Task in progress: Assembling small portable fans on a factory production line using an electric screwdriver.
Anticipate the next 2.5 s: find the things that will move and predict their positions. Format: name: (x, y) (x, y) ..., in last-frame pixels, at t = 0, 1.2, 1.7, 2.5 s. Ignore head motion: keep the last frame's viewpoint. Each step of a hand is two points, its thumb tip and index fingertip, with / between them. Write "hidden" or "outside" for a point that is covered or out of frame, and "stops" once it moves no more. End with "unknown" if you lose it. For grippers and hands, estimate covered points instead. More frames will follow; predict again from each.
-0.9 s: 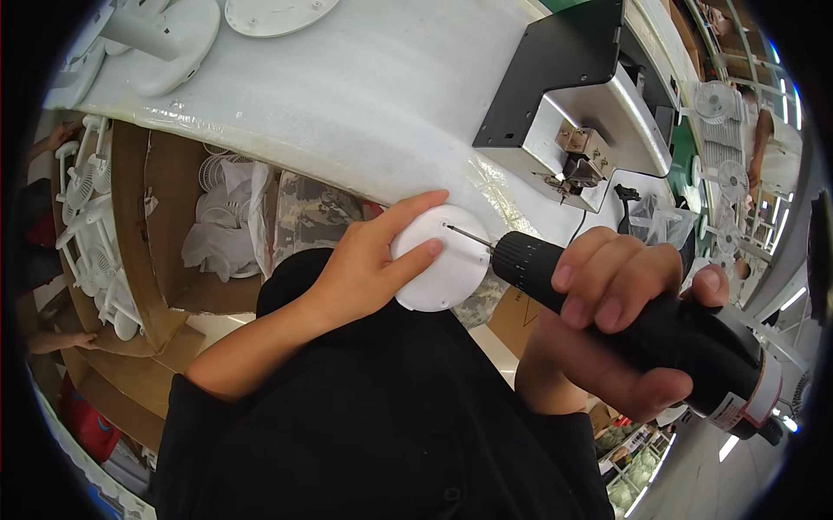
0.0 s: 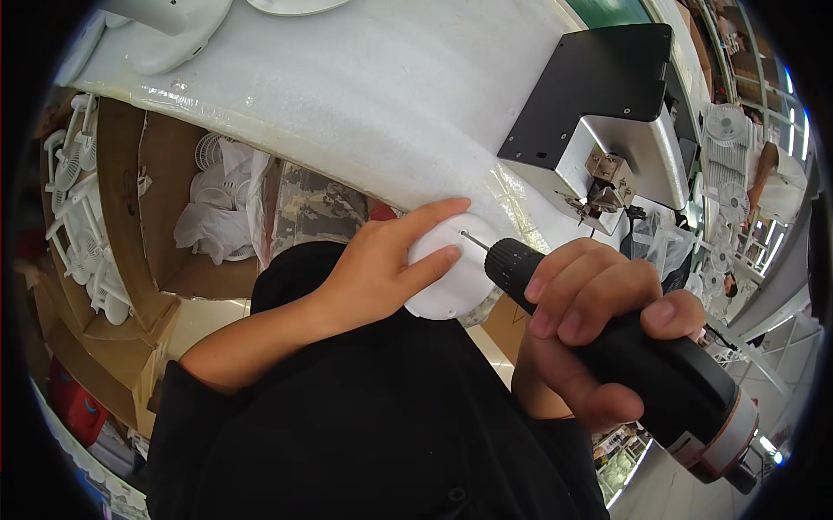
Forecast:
small white fan with round base: (452, 266) (403, 267) (366, 269) (307, 269)
black electric screwdriver: (622, 348) (687, 303) (680, 296) (668, 313)
left hand: (435, 260)/(452, 214) (388, 243)/(406, 196) (345, 239)/(367, 193) (279, 237)/(312, 198)
right hand: (601, 453)/(667, 324) (721, 354)/(750, 270) (710, 364)/(748, 283) (588, 306)/(585, 291)

